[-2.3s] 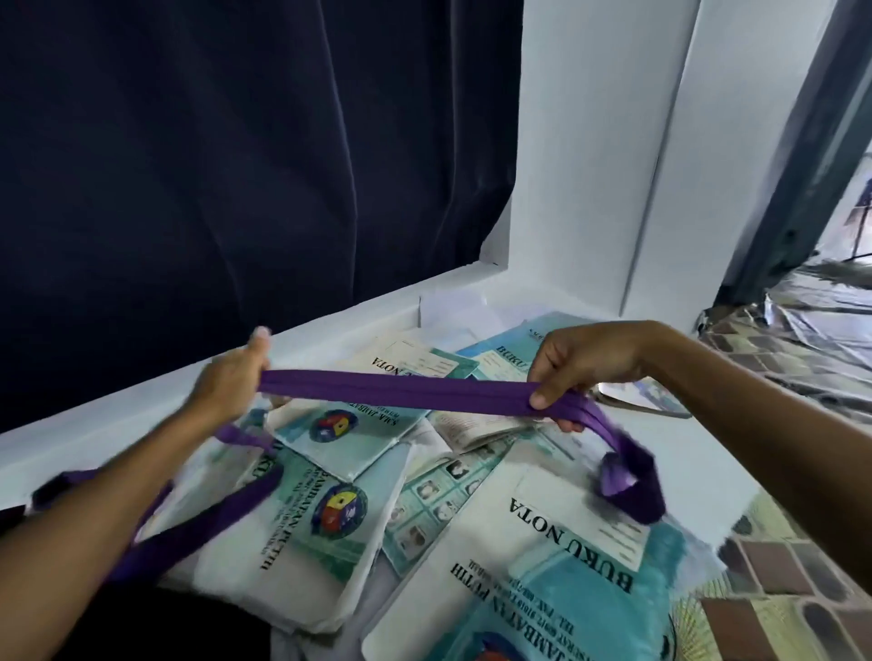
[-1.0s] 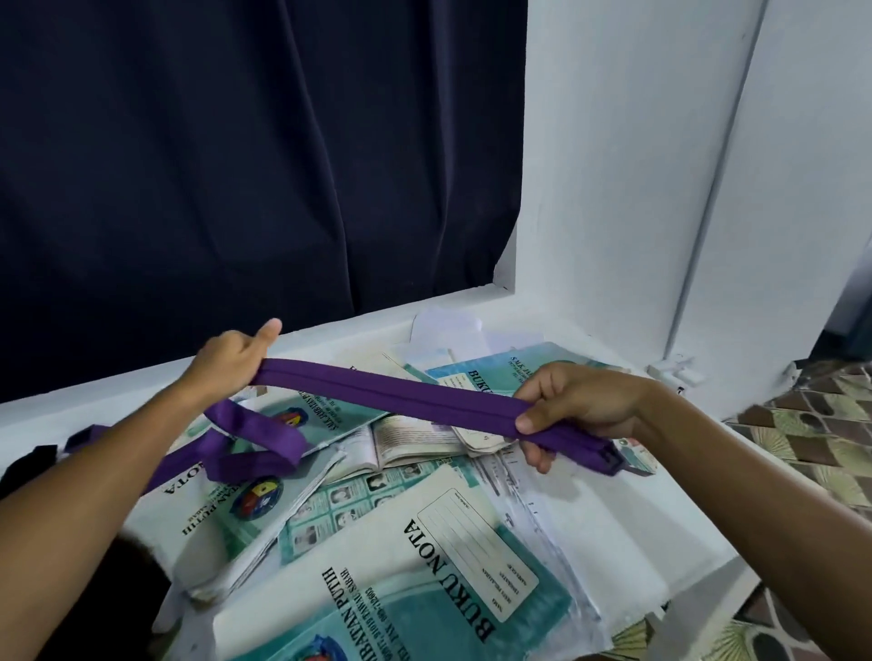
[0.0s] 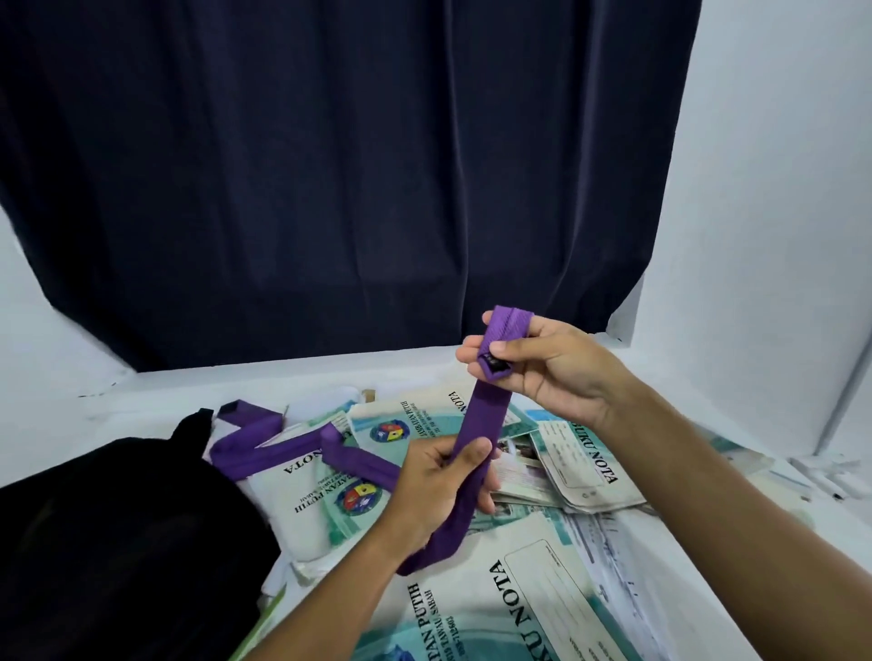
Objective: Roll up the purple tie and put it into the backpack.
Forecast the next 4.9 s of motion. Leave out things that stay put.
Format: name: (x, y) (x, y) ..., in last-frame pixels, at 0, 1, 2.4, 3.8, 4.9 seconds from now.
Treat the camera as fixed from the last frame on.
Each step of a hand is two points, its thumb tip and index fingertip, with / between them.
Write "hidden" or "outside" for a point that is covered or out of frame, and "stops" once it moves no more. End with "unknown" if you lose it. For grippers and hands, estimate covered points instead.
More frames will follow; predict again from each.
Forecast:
purple tie: (484, 416) (490, 428) (469, 371) (474, 419) (482, 277)
left hand: (487, 441)/(497, 461) (474, 448)/(485, 455) (442, 370)/(469, 407) (412, 410)/(426, 397) (416, 334)/(402, 325)
right hand: (488, 353)/(474, 327) (513, 374)/(495, 355) (489, 312)/(472, 302) (500, 452)/(499, 463) (477, 203)/(455, 225)

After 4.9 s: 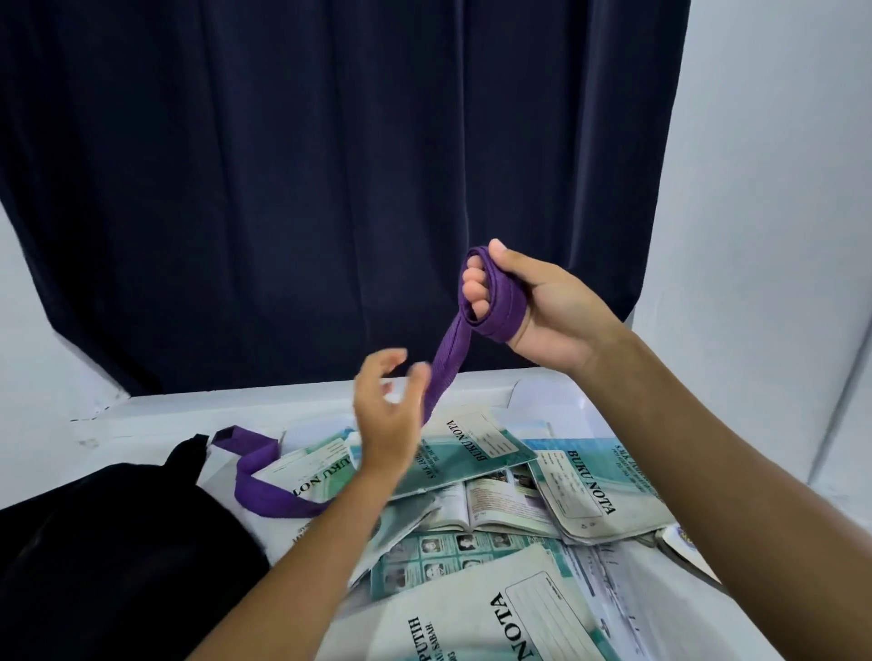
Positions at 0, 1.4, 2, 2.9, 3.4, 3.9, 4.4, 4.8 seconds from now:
purple tie: (488, 311) (464, 425) (501, 405) (566, 237) (513, 253) (532, 294) (490, 376) (501, 447)
left hand: (423, 363)/(409, 354) (444, 410)/(460, 427) (475, 441)/(461, 451) (434, 412)/(437, 410) (518, 329)/(491, 312) (494, 360)/(498, 373) (458, 393)/(467, 376) (479, 485)/(469, 443)
right hand: (485, 244)/(465, 263) (473, 382)/(492, 411) (522, 395)/(506, 433) (583, 193)/(562, 180) (510, 217)/(486, 209) (533, 251)/(515, 247) (478, 356)/(481, 380) (506, 482)/(507, 484)

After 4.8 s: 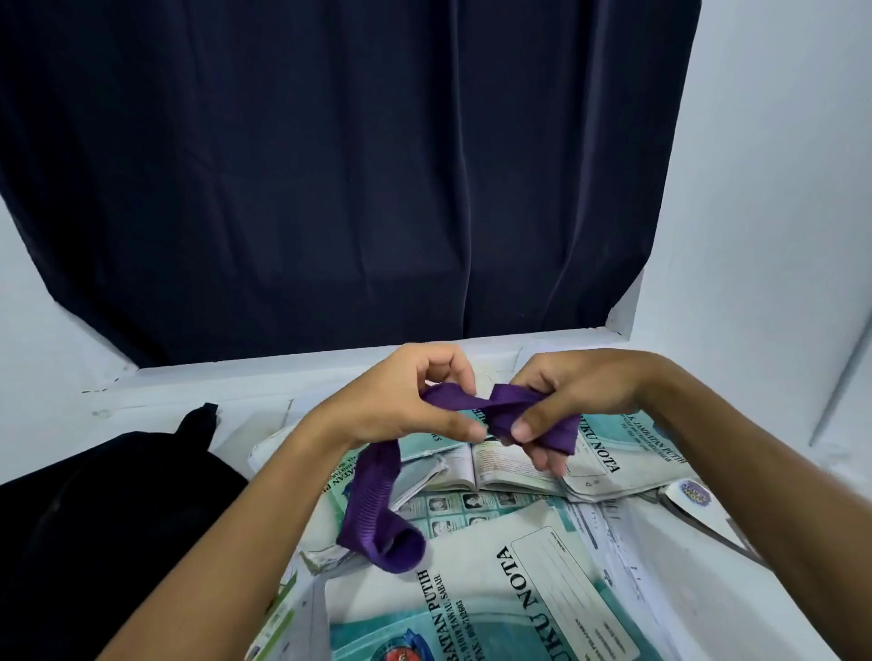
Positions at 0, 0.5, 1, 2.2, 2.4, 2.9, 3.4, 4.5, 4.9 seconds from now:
purple tie: (507, 406) (505, 344) (558, 278) (567, 281) (561, 279) (542, 411) (542, 354) (536, 296) (536, 312)
left hand: (486, 444)/(475, 403) (478, 368)/(480, 386) (461, 401)/(465, 391) (516, 353)/(527, 356) (530, 378)/(536, 391) (471, 318)/(472, 330) (458, 343)/(479, 354) (506, 380)/(500, 373) (514, 422)/(536, 405)
right hand: (513, 440)/(513, 442) (528, 315)/(501, 343) (602, 219)/(571, 232) (577, 215)/(549, 223) (565, 227)/(549, 223) (520, 383)/(526, 437) (555, 332)/(536, 386) (549, 248)/(524, 248) (536, 266)/(521, 264)

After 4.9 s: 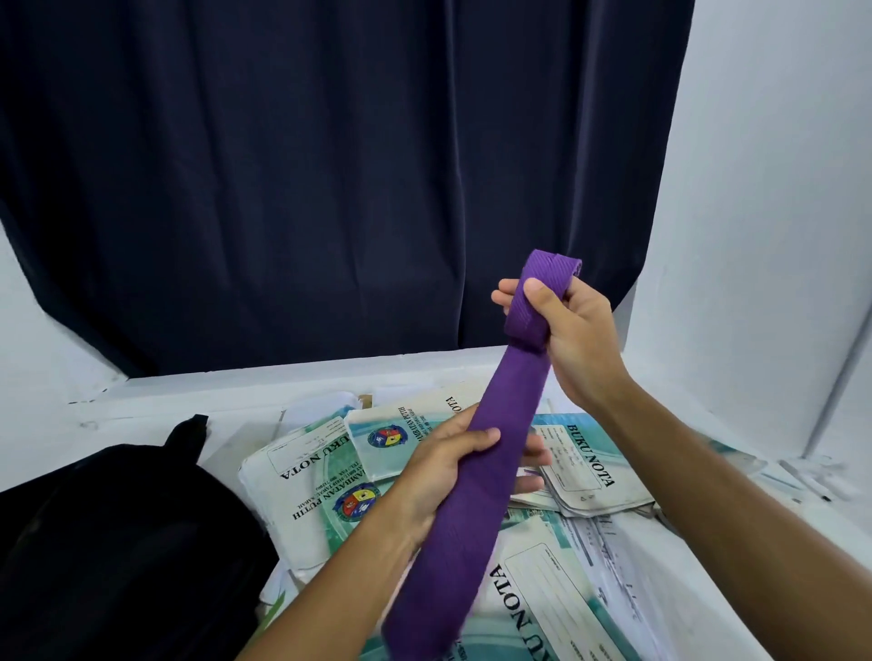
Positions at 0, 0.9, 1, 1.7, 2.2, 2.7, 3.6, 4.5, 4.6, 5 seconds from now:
purple tie: (529, 327) (512, 423) (520, 425) (506, 423) (493, 383) (492, 394) (510, 395) (464, 495) (460, 496) (447, 495)
left hand: (507, 439)/(529, 421) (390, 341)/(468, 367) (408, 346)/(473, 380) (452, 368)/(494, 398) (427, 387)/(497, 402) (457, 422)/(485, 418) (446, 403)/(507, 445) (459, 457)/(444, 481) (453, 450)/(440, 473) (439, 449)/(449, 466)
right hand: (528, 281)/(514, 278) (515, 458)/(491, 466) (518, 456)/(493, 462) (500, 381)/(467, 397) (461, 389)/(453, 382) (492, 357)/(461, 364) (497, 449)/(467, 387) (471, 521)/(421, 481) (472, 516)/(424, 476) (461, 513)/(421, 469)

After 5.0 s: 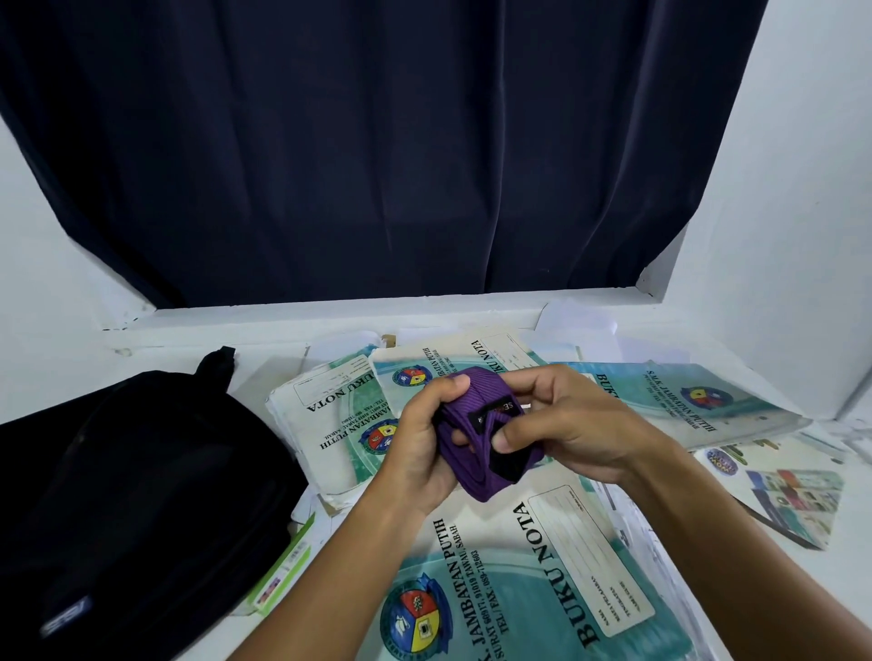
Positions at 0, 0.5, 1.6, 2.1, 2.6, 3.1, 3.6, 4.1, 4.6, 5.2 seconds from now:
purple tie: (484, 433) (457, 436) outside outside (29, 506) (67, 500) (87, 512) (29, 520) hidden hidden
black backpack: (143, 507) (143, 507) (143, 507) (120, 547) (118, 527) (135, 536) (150, 544) (152, 547) (135, 550) (189, 525)
left hand: (475, 387)/(487, 404) (450, 390)/(468, 397) outside outside (28, 488)/(45, 493) (85, 494)/(69, 496) (95, 470)/(96, 465) (3, 509)/(53, 482) outside (12, 542)/outside
right hand: (498, 452)/(456, 406) (468, 431)/(456, 403) outside outside outside outside outside/(3, 450) outside/(17, 459) outside (141, 460)/(180, 408)

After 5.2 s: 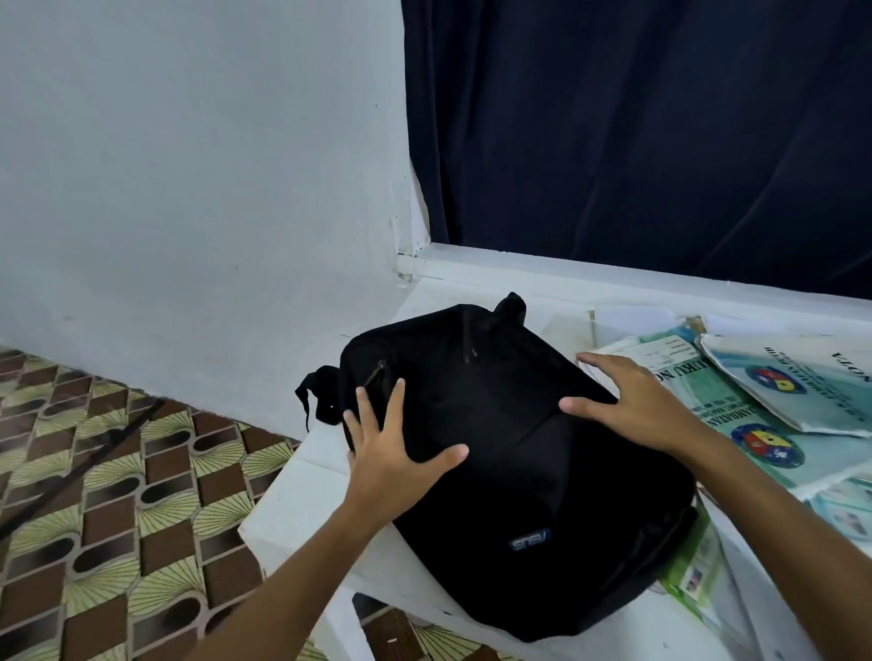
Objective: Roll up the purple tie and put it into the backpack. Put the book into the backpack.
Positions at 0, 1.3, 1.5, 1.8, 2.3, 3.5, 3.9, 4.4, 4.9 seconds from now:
black backpack: (518, 463) (459, 405) (456, 405) (446, 375) stops
teal and white Buku Nota notebook: (804, 382) (804, 382) (804, 382) (804, 382) (825, 387) (820, 349) (770, 383) (770, 526) (782, 537)
left hand: (467, 447)/(400, 378) (415, 343)/(398, 341) (456, 314)/(424, 293) (679, 338)/(663, 324) (798, 395)/(770, 398) (828, 380)/(798, 345) (820, 401)/(758, 369) outside/(764, 503) outside/(769, 506)
right hand: (562, 403)/(574, 358) (556, 383)/(557, 382) (604, 373)/(607, 399) (863, 399)/(851, 403) outside outside outside outside outside

